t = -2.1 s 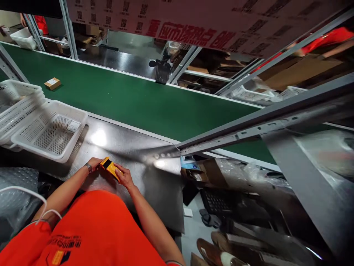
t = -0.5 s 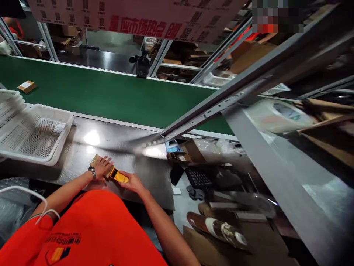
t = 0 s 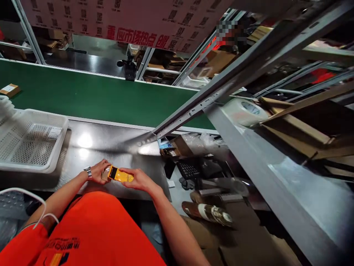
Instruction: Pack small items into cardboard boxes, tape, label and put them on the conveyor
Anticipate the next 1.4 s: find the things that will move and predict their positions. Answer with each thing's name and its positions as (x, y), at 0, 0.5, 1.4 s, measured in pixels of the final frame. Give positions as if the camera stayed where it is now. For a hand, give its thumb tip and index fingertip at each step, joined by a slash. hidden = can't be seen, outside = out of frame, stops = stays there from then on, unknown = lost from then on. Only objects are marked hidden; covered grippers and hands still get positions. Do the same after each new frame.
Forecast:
yellow tape dispenser: (119, 175) (99, 172) (135, 157)
small flat cardboard box: (106, 174) (90, 170) (99, 165)
left hand: (106, 183)/(113, 166) (83, 179)/(88, 159) (93, 171)/(96, 159)
right hand: (126, 183)/(121, 171) (101, 178)/(98, 170) (134, 165)/(139, 155)

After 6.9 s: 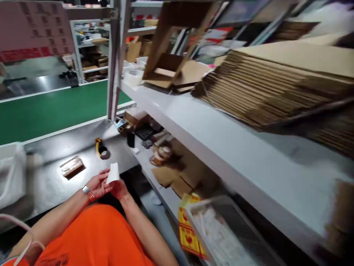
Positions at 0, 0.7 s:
white shipping label: (113, 174) (69, 168)
right hand: (110, 175)/(105, 176) (69, 169)/(75, 173)

